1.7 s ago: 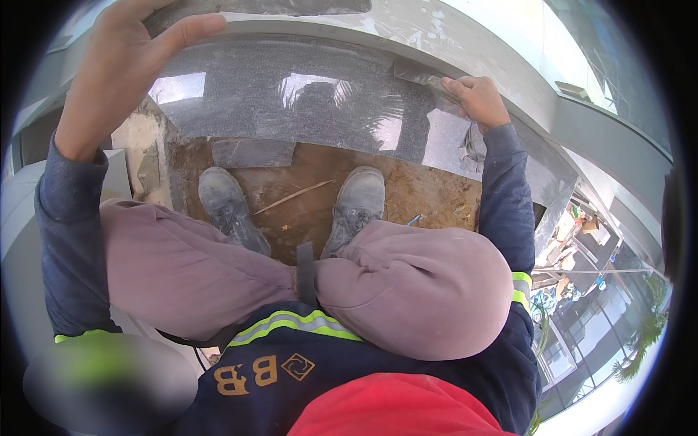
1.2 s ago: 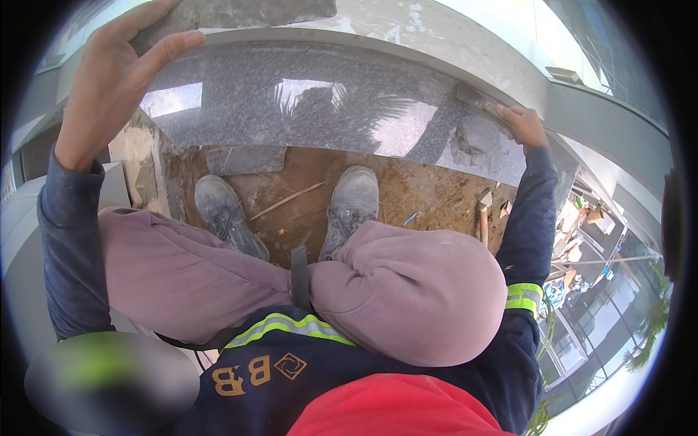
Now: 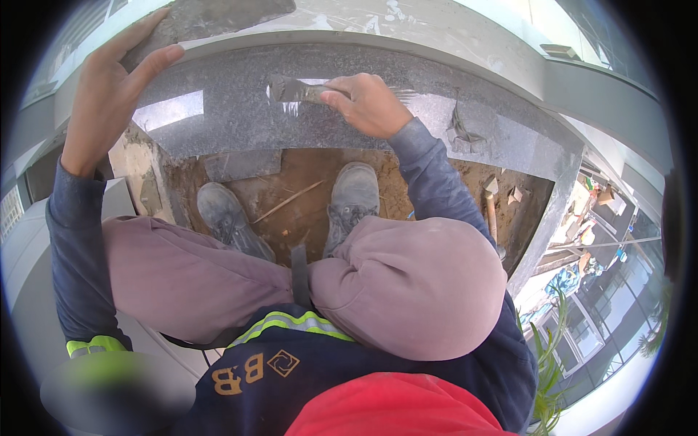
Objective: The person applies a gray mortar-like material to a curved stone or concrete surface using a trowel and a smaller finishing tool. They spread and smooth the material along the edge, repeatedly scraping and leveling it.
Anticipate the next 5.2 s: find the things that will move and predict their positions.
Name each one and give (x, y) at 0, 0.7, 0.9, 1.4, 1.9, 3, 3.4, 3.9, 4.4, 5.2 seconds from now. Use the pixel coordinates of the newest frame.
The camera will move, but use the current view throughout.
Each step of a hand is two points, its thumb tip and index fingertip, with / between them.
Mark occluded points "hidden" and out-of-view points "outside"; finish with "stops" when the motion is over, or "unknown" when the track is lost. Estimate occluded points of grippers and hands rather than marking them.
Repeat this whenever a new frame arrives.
wide-bladed metal scraper: (191, 22) (196, 16) (206, 9) (231, 6) (332, 34) (414, 43) (420, 54) (405, 29) (393, 52) (349, 34)
narrow putty knife: (309, 93) (511, 123) (481, 103) (397, 113) (442, 38) (447, 47) (519, 50) (499, 93) (490, 75) (484, 87)
left hand: (166, 58)/(157, 19) (169, 53)/(164, 16) (179, 47)/(174, 11) (208, 43)/(201, 3) (310, 69)/(301, 12) (398, 67)/(365, 46) (393, 70)/(369, 55) (388, 63)/(363, 47) (367, 71)/(344, 38) (312, 57)/(324, 14)
right hand: (334, 94)/(336, 88) (515, 128)/(513, 130) (489, 113)/(491, 111) (421, 129)/(417, 119) (457, 78)/(457, 39) (438, 89)/(441, 47) (521, 80)/(486, 60) (493, 108)/(448, 110) (472, 95)/(446, 81) (495, 125)/(506, 95)

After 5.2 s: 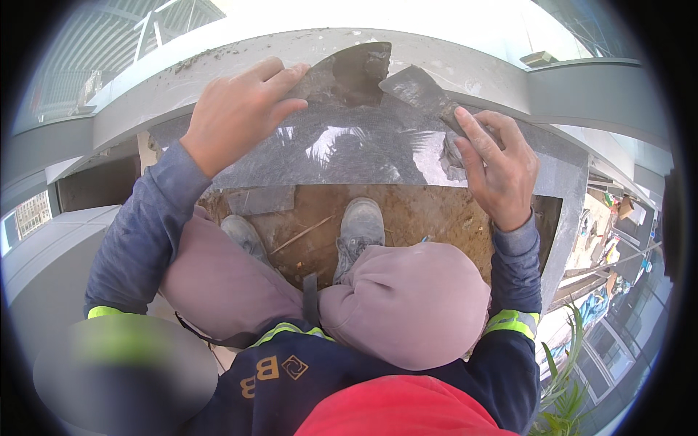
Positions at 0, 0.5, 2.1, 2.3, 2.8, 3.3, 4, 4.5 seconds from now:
wide-bladed metal scraper: (325, 83) (226, 45) (165, 101) (167, 98) (174, 93) (178, 96) (216, 123) (232, 117)
narrow putty knife: (442, 107) (361, 129) (334, 117) (333, 116) (332, 114) (304, 117) (344, 125) (302, 122)
left hand: (299, 104)/(304, 70) (214, 77)/(197, 41) (158, 125)/(147, 97) (162, 123)/(150, 95) (165, 117)/(157, 89) (167, 121)/(157, 94) (196, 149)/(191, 117) (211, 142)/(211, 110)
right hand: (462, 140)/(459, 108) (373, 151)/(365, 126) (340, 148)/(334, 120) (339, 147)/(335, 119) (338, 140)/(335, 117) (307, 146)/(306, 118) (351, 146)/(348, 123) (320, 146)/(309, 117)

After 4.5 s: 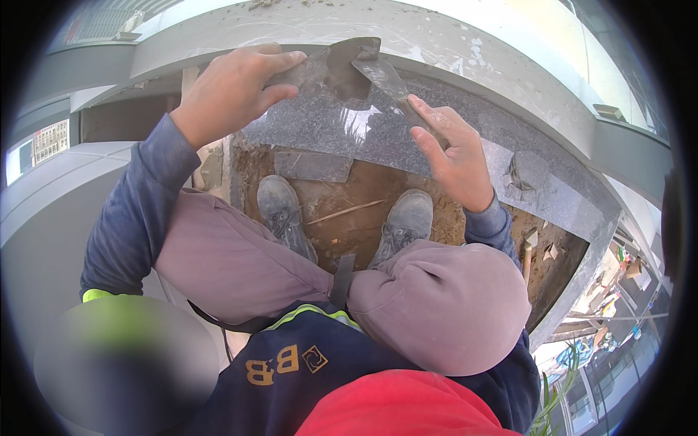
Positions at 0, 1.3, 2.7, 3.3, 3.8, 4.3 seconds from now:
wide-bladed metal scraper: (324, 71) (266, 39) hidden (216, 30) (228, 26) (230, 30)
narrow putty knife: (404, 100) (365, 86) (455, 125) (393, 94) (403, 102) (359, 90)
left hand: (292, 92)/(300, 55) (244, 59)/(236, 27) (209, 28)/(190, 10) (237, 35)/(225, 9) (240, 33)/(226, 12) (232, 39)/(219, 16)
right hand: (417, 131)/(413, 97) (364, 118)/(370, 92) (472, 130)/(457, 125) (400, 89)/(396, 99) (412, 128)/(410, 98) (361, 120)/(364, 90)

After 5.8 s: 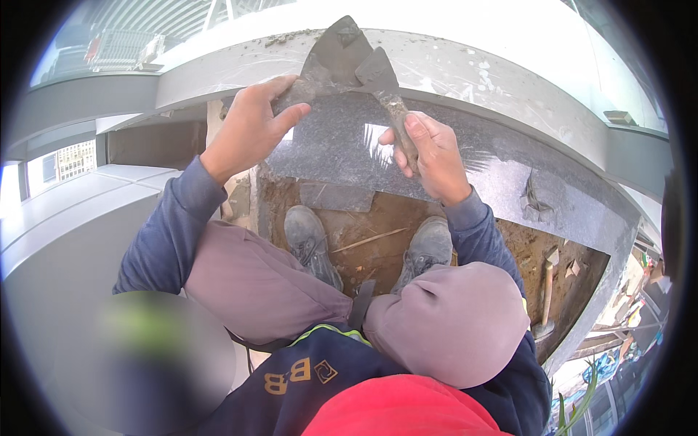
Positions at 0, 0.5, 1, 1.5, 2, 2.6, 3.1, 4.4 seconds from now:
wide-bladed metal scraper: (321, 71) (272, 80) (247, 79) (255, 83) (258, 76) (264, 73) (232, 100) (236, 95)
narrow putty knife: (394, 104) (408, 95) (379, 129) (376, 119) (386, 121) (395, 128) (435, 128) (386, 113)
left hand: (304, 109)/(291, 78) (257, 112)/(246, 82) (241, 103)/(228, 78) (249, 107)/(234, 87) (250, 104)/(239, 79) (257, 97)/(243, 75) (251, 94)/(246, 75) (250, 88)/(239, 62)
right hand: (413, 113)/(389, 128) (422, 111)/(405, 95) (387, 148)/(385, 122) (376, 147)/(382, 122) (387, 153)/(393, 123) (400, 149)/(402, 125) (448, 124)/(441, 133) (396, 102)/(393, 118)

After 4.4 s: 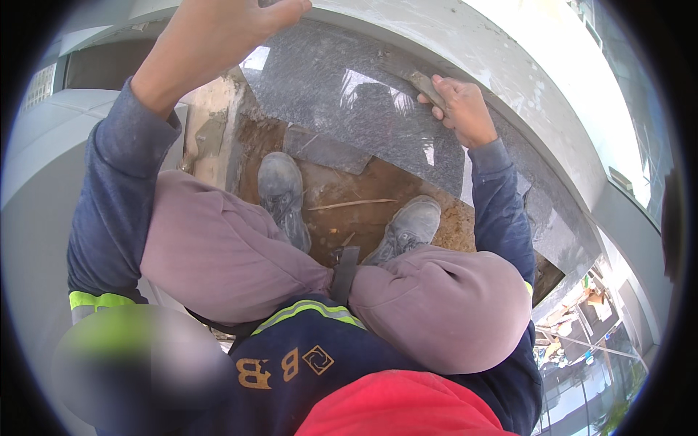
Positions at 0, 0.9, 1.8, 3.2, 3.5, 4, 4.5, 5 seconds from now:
wide-bladed metal scraper: (268, 3) (394, 36) (578, 108) (548, 108) (534, 92) (533, 112) outside (137, 16)
narrow putty knife: (419, 81) (497, 84) (582, 148) (555, 195) (566, 202) (549, 165) (402, 98) (375, 73)
left hand: outside (354, 62)/(348, 1) (563, 138)/(509, 133) (543, 148)/(501, 126) (504, 114)/(511, 64) (492, 147)/(515, 104) unknown
right hand: (436, 76)/(423, 89) (492, 119)/(506, 88) (574, 193)/(573, 139) (564, 218)/(521, 208) (562, 230)/(549, 207) (547, 201)/(533, 176) (403, 130)/(408, 94) (368, 106)/(379, 74)

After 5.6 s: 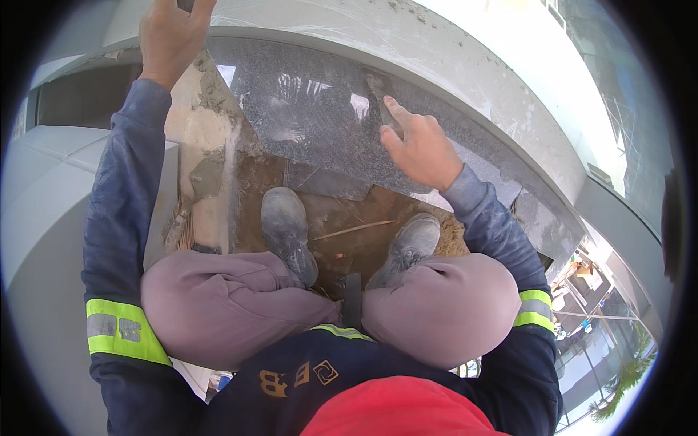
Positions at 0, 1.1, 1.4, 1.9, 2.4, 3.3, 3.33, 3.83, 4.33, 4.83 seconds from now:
wide-bladed metal scraper: (187, 4) (401, 319) (364, 336) (372, 333) (372, 314) (358, 347) (358, 348) (365, 345) stops
narrow putty knife: (385, 100) (391, 111) (388, 111) (409, 137) (390, 107) (413, 111) (421, 113) (498, 162) (408, 110) (456, 123)
left hand: outside (310, 339)/(352, 260) (284, 330)/(327, 266) (295, 330)/(335, 271) (287, 313)/(332, 256) (286, 335)/(327, 288) (286, 334)/(326, 289) (284, 347)/(327, 287) (284, 339)/(333, 279) (285, 346)/(332, 286)
right hand: (385, 134)/(392, 100) (382, 146)/(392, 111) (380, 144)/(390, 111) (415, 159)/(416, 138) (399, 107)/(397, 110) (423, 110)/(429, 118) (431, 113)/(436, 123) (505, 161)/(504, 177) (425, 108)/(435, 137) (468, 117)/(475, 140)

